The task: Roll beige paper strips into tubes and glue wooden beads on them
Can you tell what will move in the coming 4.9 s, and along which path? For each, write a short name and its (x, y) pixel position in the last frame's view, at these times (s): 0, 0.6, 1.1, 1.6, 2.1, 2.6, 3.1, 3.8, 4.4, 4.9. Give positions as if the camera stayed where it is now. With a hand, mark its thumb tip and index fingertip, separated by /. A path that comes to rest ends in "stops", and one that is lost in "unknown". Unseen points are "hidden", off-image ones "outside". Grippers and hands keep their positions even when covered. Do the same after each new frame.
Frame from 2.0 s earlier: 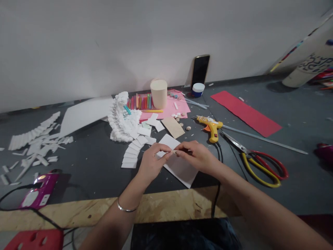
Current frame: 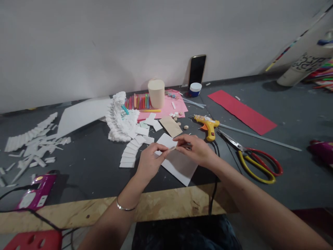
left hand: (168, 151)/(167, 151) (169, 152)/(170, 152) (171, 153)/(170, 153) (172, 153)/(169, 154) (171, 153)/(169, 152) (170, 152)/(171, 151) (172, 151)/(170, 148) (170, 148)/(170, 144) (173, 153)/(175, 146) (175, 150)/(173, 149)
right hand: (176, 148)/(174, 143) (175, 150)/(175, 153) (173, 152)/(175, 154) (173, 153)/(175, 155) (173, 152)/(174, 155) (172, 150)/(175, 152) (173, 148)/(173, 151) (173, 147)/(173, 152) (174, 149)/(174, 154) (176, 151)/(174, 155)

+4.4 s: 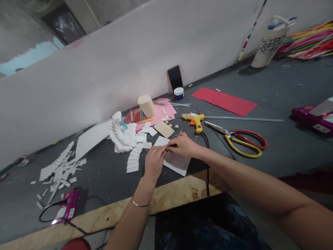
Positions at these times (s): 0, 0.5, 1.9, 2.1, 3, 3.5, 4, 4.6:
left hand: (167, 151)/(168, 145) (166, 148)/(166, 148) (167, 152)/(165, 150) (166, 152)/(164, 150) (165, 150)/(165, 150) (167, 153)/(168, 148) (164, 150)/(165, 150) (162, 149)/(162, 148)

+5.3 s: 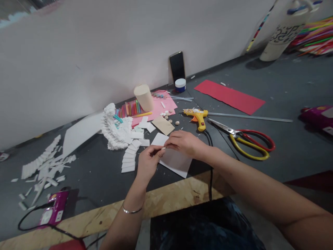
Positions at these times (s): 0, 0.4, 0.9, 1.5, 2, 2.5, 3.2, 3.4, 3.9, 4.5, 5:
left hand: (165, 150)/(163, 148) (163, 147)/(163, 145) (162, 147)/(161, 146) (162, 148)/(162, 146) (162, 149)/(159, 145) (161, 149)/(161, 148) (161, 145)/(157, 143) (164, 150)/(159, 147) (166, 151)/(164, 150) (166, 156)/(165, 154) (166, 154)/(165, 151)
right hand: (167, 146)/(165, 147) (167, 146)/(167, 147) (163, 146)/(164, 145) (164, 149)/(167, 153) (163, 149)/(164, 150) (162, 151)/(164, 150) (163, 150)/(161, 146) (164, 154)/(161, 150) (167, 152)/(168, 150) (169, 154)/(168, 153) (167, 152)/(167, 151)

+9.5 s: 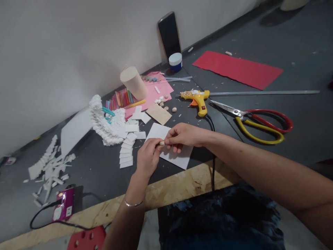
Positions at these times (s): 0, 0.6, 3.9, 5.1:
yellow hot glue gun: (198, 98) (198, 97) (177, 132) (179, 129)
right hand: (164, 143)/(167, 147) (199, 120)/(205, 107) (174, 145)/(178, 143) (175, 141)/(180, 139)

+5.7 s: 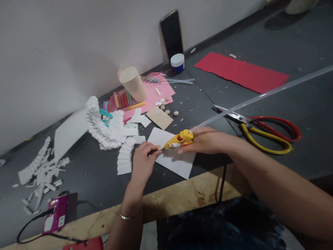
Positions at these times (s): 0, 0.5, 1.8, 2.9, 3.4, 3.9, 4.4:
yellow hot glue gun: (181, 139) hidden hidden (204, 101) (209, 96) (201, 102) (201, 105)

